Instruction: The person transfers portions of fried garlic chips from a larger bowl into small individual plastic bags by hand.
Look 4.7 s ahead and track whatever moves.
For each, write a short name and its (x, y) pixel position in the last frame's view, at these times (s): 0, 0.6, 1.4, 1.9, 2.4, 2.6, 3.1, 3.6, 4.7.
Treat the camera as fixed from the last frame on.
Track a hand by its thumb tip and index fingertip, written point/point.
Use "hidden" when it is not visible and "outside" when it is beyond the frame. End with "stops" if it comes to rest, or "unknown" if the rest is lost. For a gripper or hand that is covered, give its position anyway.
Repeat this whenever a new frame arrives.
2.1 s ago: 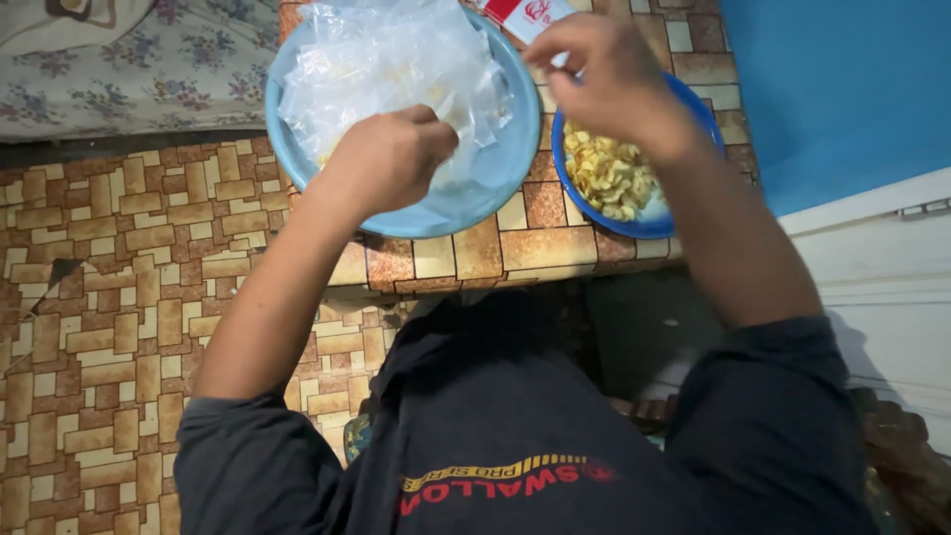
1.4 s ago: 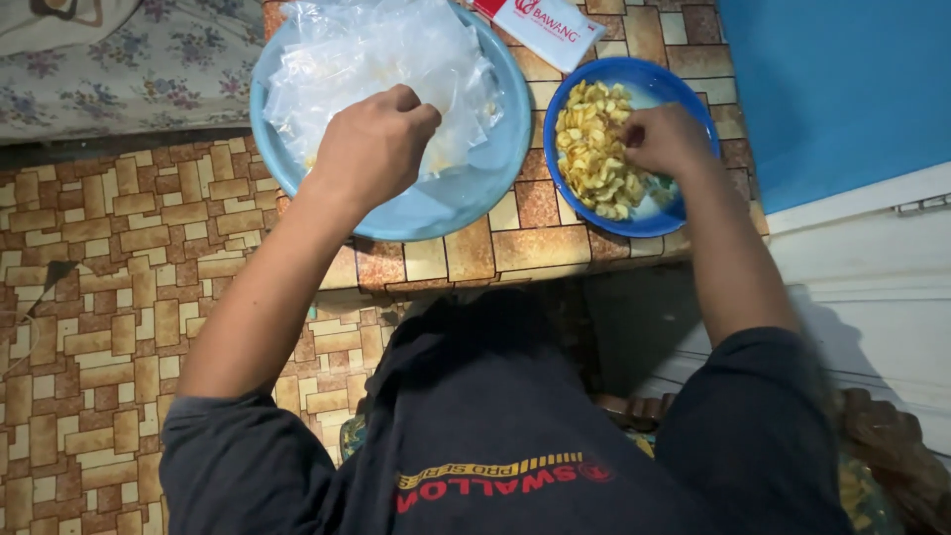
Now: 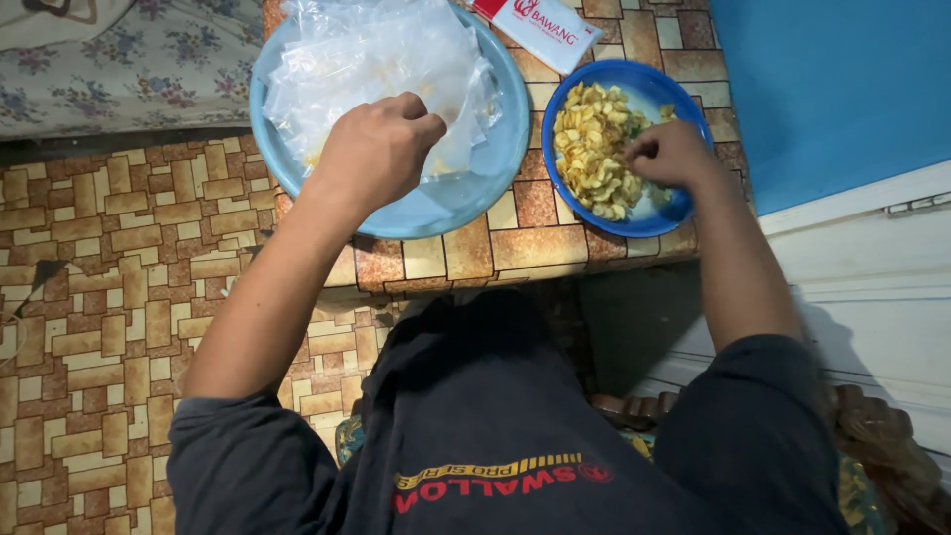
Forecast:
right hand: (639, 165)/(624, 158) (637, 164)/(623, 152) (638, 163)/(625, 154) (651, 164)/(636, 167) (658, 168)/(657, 167) (659, 169)/(655, 170) (666, 172)/(656, 175) (681, 174)/(659, 168) (463, 119)/(418, 88)

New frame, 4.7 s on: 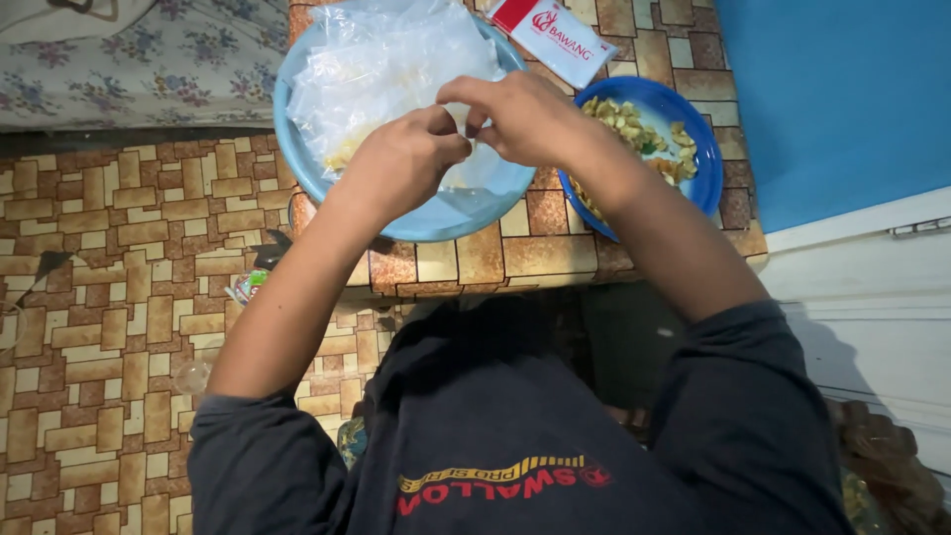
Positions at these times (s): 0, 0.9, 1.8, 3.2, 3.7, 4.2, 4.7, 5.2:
pinch of fried garlic chips: hidden hidden hidden hidden (627, 184) (476, 124) hidden hidden
left hand: (451, 155)/(456, 157) (450, 144)/(447, 154) (445, 146)/(448, 153) (449, 147)/(447, 157) (446, 145)/(443, 158) (453, 148)/(452, 154) (449, 146)/(442, 155) (441, 137)/(447, 128)
right hand: (487, 130)/(445, 98) (627, 189)/(610, 183) (621, 205)/(621, 201) (630, 207)/(632, 205) (633, 194)/(633, 187) (482, 133)/(489, 127) (487, 132)/(467, 138) (463, 124)/(486, 130)

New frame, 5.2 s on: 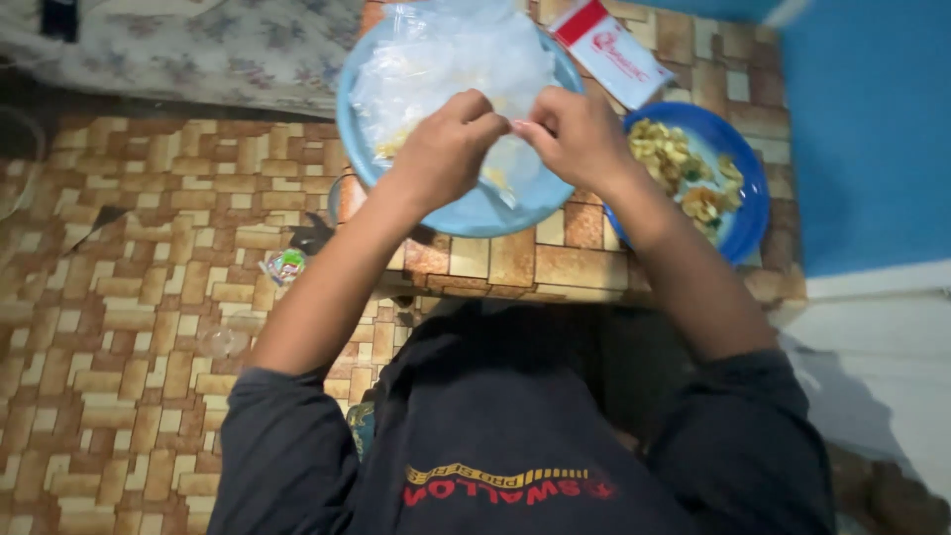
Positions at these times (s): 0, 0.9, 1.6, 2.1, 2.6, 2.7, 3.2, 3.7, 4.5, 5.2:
small clear plastic bag: (504, 163) (502, 173) (481, 161) (489, 159) (495, 139) (492, 142) (500, 142) (484, 167) (483, 173) (498, 176)
left hand: (493, 133)/(500, 125) (493, 181)/(491, 174) (469, 146)/(472, 143) (492, 184)/(482, 141) (484, 160)/(469, 138) (483, 161)/(470, 135) (495, 194)/(482, 136) (471, 141)/(478, 162) (469, 144)/(474, 127) (464, 165)/(484, 143)
right hand: (515, 124)/(537, 132) (490, 160)/(500, 61) (597, 101)/(574, 140) (505, 129)/(565, 66) (567, 90)/(620, 48) (538, 121)/(594, 62) (566, 89)/(593, 69) (499, 140)/(495, 149) (494, 155)/(491, 157) (534, 164)/(513, 151)

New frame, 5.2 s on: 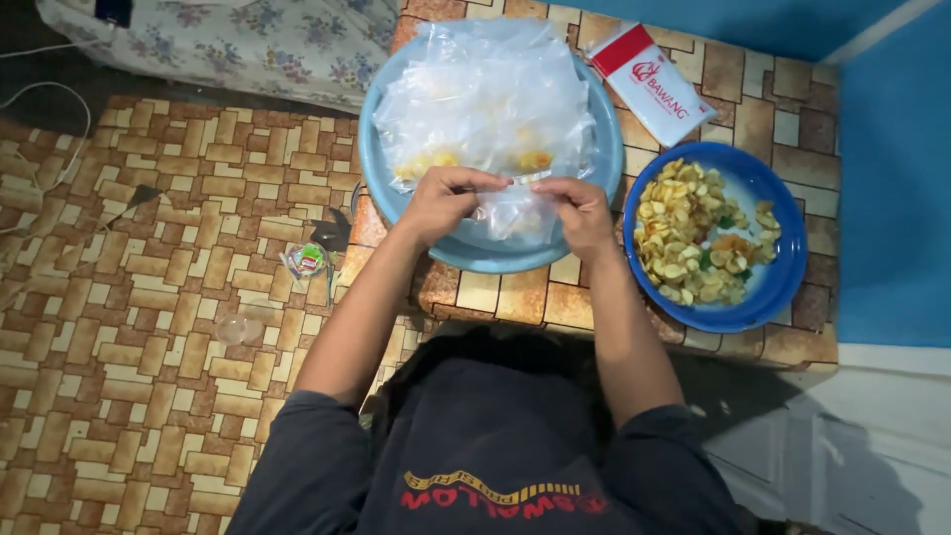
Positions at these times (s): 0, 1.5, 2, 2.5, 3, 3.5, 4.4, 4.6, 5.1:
small clear plastic bag: (516, 213) (526, 190) (526, 195) (534, 207) (514, 171) (525, 175) stops
left hand: (481, 199)/(504, 179) (503, 190)/(500, 164) (498, 199)/(514, 189) (509, 203)/(527, 197) (493, 167)/(497, 151) (481, 218)/(490, 216) (645, 107)/(672, 101) (667, 118)/(696, 99) (675, 125)/(696, 108)
right hand: (556, 201)/(535, 187) (551, 178)/(549, 174) (567, 180)/(565, 168) (609, 161)/(602, 159) (570, 233)/(573, 224) (564, 273)/(568, 257) (580, 289)/(578, 287) (570, 292)/(572, 283) (586, 287)/(590, 286)

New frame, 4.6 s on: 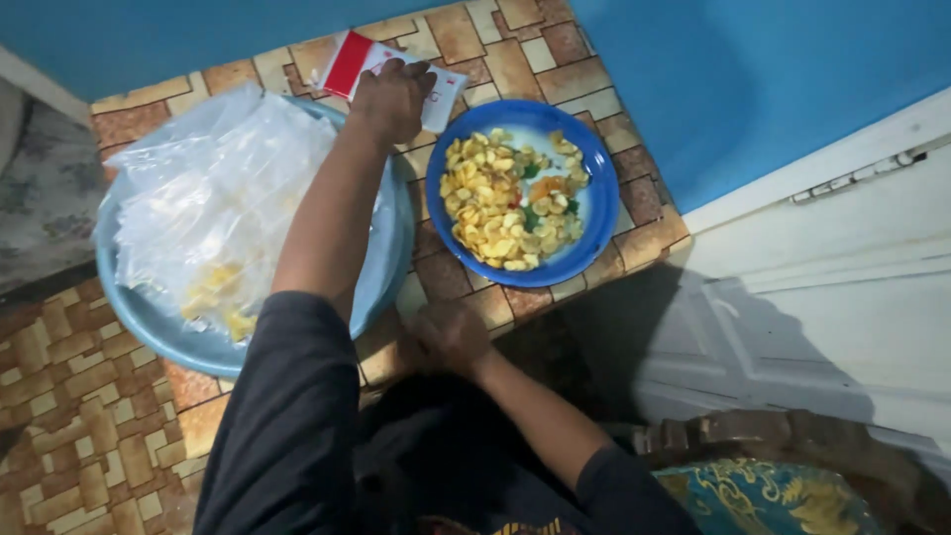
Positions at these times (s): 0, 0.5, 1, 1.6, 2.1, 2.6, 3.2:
small clear plastic bag: hidden hidden (415, 68) (387, 26) (292, 192) (275, 276) (277, 282)
left hand: (413, 113)/(430, 80) (420, 119)/(434, 89) (415, 78)/(418, 64) (367, 29)/outside (270, 223)/(258, 218) (254, 314)/(241, 299) (255, 307)/(218, 279)
right hand: (410, 334)/(407, 325) (411, 330)/(413, 327) (405, 334)/(406, 321) (398, 335)/(423, 338) (400, 331)/(405, 318) (302, 270)/(305, 224) (300, 265)/(315, 270)

